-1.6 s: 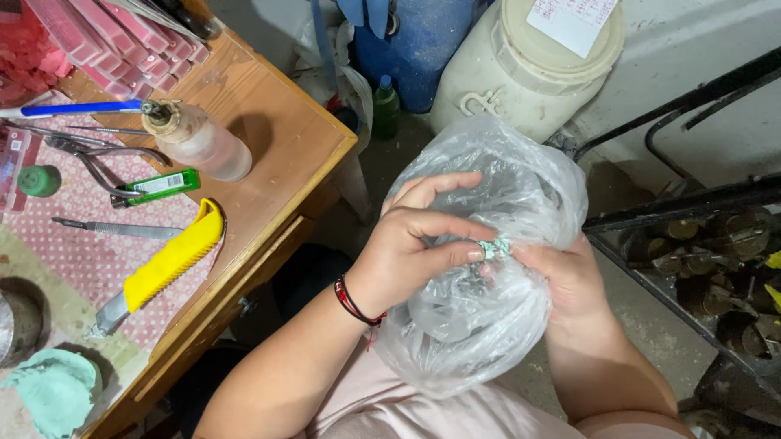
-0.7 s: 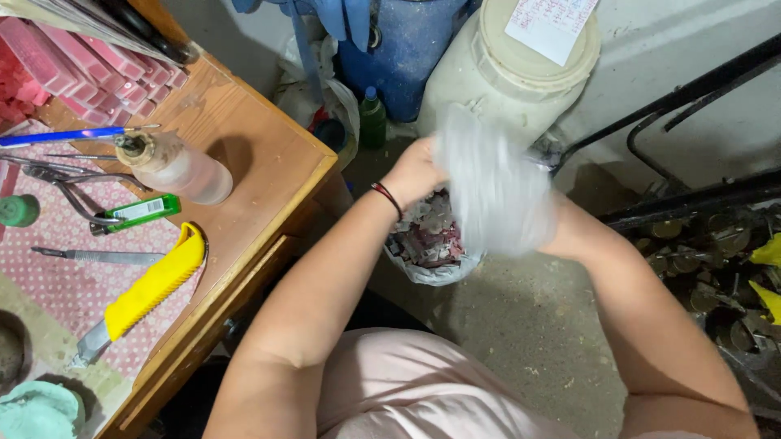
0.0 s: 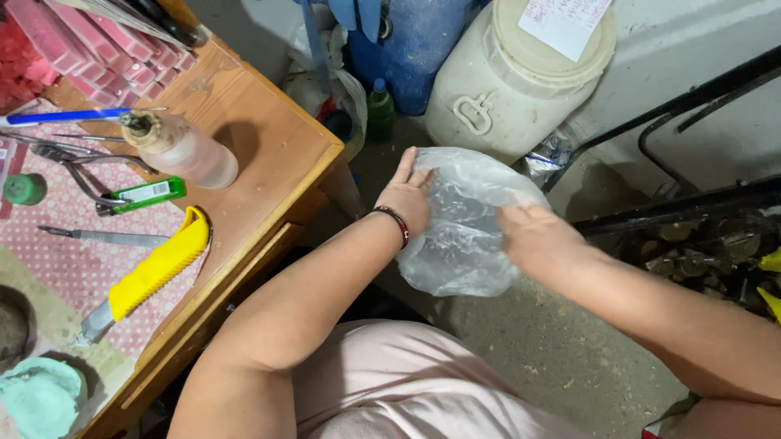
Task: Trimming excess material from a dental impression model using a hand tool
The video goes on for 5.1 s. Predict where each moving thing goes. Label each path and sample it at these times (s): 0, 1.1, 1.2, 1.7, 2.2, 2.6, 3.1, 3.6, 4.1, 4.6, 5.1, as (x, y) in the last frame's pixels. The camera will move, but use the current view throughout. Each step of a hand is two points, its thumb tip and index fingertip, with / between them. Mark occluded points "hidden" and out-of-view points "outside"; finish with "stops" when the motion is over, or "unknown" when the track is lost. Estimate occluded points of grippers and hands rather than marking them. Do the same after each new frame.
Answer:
clear plastic bag: (464, 222) (465, 235) (449, 231) outside outside outside outside outside outside stops
left hand: (415, 214)/(421, 208) (401, 269)/(411, 248) (380, 276)/(381, 262) outside outside outside outside outside outside outside outside
right hand: (520, 249)/(517, 245) (479, 261)/(494, 230) (464, 276)/(490, 224) (287, 400)/(265, 363) outside outside outside outside outside outside outside

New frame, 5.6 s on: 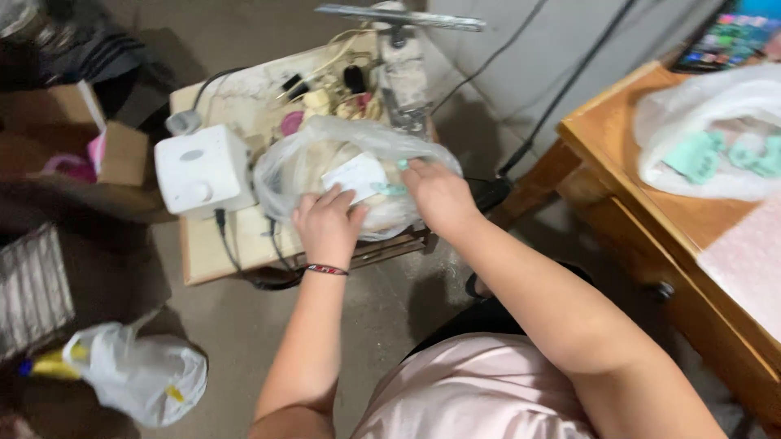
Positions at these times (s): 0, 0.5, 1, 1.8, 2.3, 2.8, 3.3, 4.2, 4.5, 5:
white paper slip: (355, 178) (442, 194) hidden hidden hidden hidden hidden hidden hidden hidden
left hand: (363, 208)/(351, 192) (599, 270)/(610, 246) outside outside outside outside outside outside outside outside
right hand: (413, 179)/(405, 177) (705, 329)/(692, 307) outside outside outside outside outside outside outside outside

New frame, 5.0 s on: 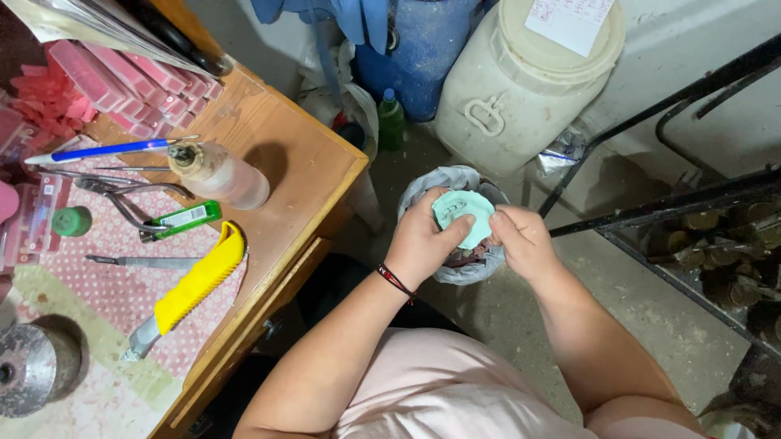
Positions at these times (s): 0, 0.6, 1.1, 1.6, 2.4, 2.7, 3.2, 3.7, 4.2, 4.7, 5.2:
round green upper dental impression: (464, 217) (468, 221) (459, 216) (460, 221) (466, 241) (466, 245) (460, 241) (459, 248) (464, 217) (455, 243) (350, 291)
left hand: (468, 219)/(457, 199) (467, 227)/(465, 198) (461, 218)/(455, 194) (463, 223)/(455, 203) (467, 236)/(464, 221) (463, 232)/(458, 230) (464, 229)/(467, 228) (462, 236)/(462, 237) (451, 217)/(451, 215) (456, 230)/(457, 219) (349, 302)/(335, 257)
right hand: (492, 213)/(496, 244) (505, 206)/(495, 226) (494, 200)/(483, 214) (490, 200)/(501, 230) (485, 207)/(472, 221) (473, 208)/(478, 238) (488, 194)/(490, 198) (481, 216)/(469, 220) (502, 217)/(499, 197) (500, 220)/(457, 205) (410, 227)/(397, 212)

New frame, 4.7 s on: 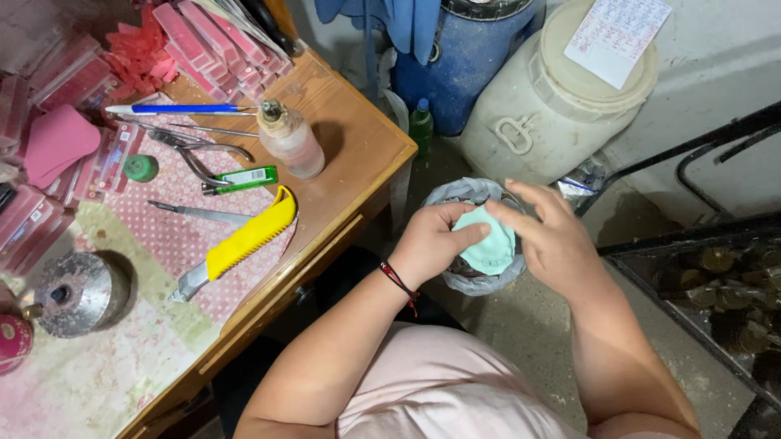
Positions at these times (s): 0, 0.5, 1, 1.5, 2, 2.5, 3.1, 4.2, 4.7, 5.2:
round green upper dental impression: (484, 240) (388, 267) (214, 332) (311, 297) (475, 258) (391, 250) (360, 274) (523, 244) (536, 229) (521, 230)
yellow utility knife: (243, 240) (243, 240) (227, 255) (447, 224) (545, 231) (451, 188) (274, 221) (266, 229) stops
left hand: (488, 228)/(489, 219) (387, 275)/(376, 233) (218, 332)/(195, 303) (316, 299)/(300, 267) (483, 253)/(480, 224) (398, 287)/(379, 206) (359, 338)/(337, 224) (521, 270)/(514, 212) (541, 236)/(536, 211) (526, 228)/(527, 206)
right hand: (532, 223)/(494, 202) (445, 218)/(435, 203) (229, 265)/(209, 254) (433, 243)/(426, 202) (537, 240)/(534, 215) (390, 231)/(376, 200) (225, 249)/(202, 236) (569, 235)/(576, 217) outside outside

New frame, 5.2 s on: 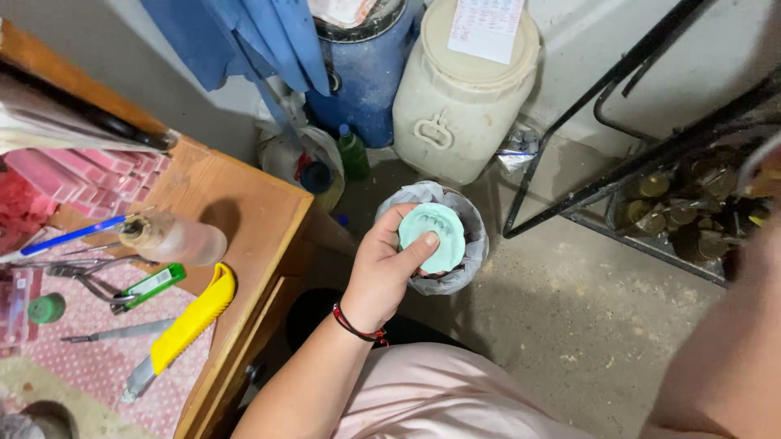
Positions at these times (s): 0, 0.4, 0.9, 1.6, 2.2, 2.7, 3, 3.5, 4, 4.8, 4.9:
round green upper dental impression: (432, 238) (428, 256) (443, 270) (412, 228) (415, 235) (423, 245) (423, 252) (427, 267) (419, 258) (413, 251) (399, 233)
metal trimming snips: (668, 169) (489, 199) (485, 281) (464, 249) (460, 240) (464, 246) (462, 248) (461, 257) (455, 245) (464, 249) (464, 254)
left hand: (434, 235)/(432, 213) (431, 253)/(432, 225) (451, 270)/(458, 252) (413, 226)/(412, 211) (417, 233)/(419, 217) (420, 244)/(426, 229) (425, 251)/(431, 236) (427, 262)/(429, 248) (418, 261)/(416, 244) (415, 250)/(412, 234) (405, 238)/(399, 223)
right hand: (758, 164)/(748, 173) (516, 219)/(505, 225) (467, 281)/(443, 271) (482, 284)/(442, 243) (483, 273)/(454, 262) (489, 276)/(463, 266) (493, 280)/(452, 259) (501, 286)/(456, 269) (503, 270)/(475, 255) (498, 273)/(463, 263) (497, 281)/(453, 256)

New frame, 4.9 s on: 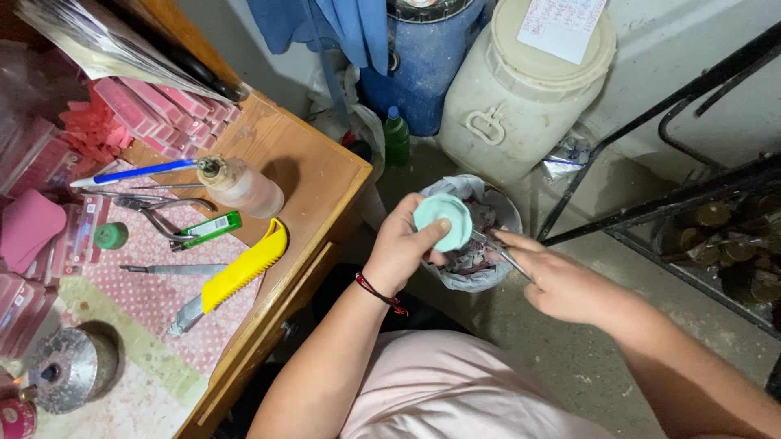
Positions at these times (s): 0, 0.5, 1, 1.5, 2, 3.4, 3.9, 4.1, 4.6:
round green upper dental impression: (443, 222) (437, 220) (438, 221) (441, 227) (444, 237) (439, 213) (433, 214) (431, 217) (427, 220)
metal trimming snips: (505, 254) (485, 252) (481, 243) (484, 240) (486, 240) (487, 241) (476, 249) (471, 245) (467, 244)
left hand: (448, 228)/(444, 213) (449, 220)/(431, 207) (449, 223)/(439, 208) (452, 228)/(446, 213) (456, 239)/(452, 223) (453, 239)/(427, 178) (450, 234)/(411, 179) (455, 235)/(415, 188) (447, 233)/(411, 192)
right hand: (536, 286)/(493, 254) (498, 298)/(462, 249) (494, 289)/(462, 251) (503, 279)/(474, 256) (514, 276)/(493, 265) (497, 289)/(469, 244) (480, 295)/(457, 247) (473, 292)/(454, 249) (478, 284)/(457, 259)

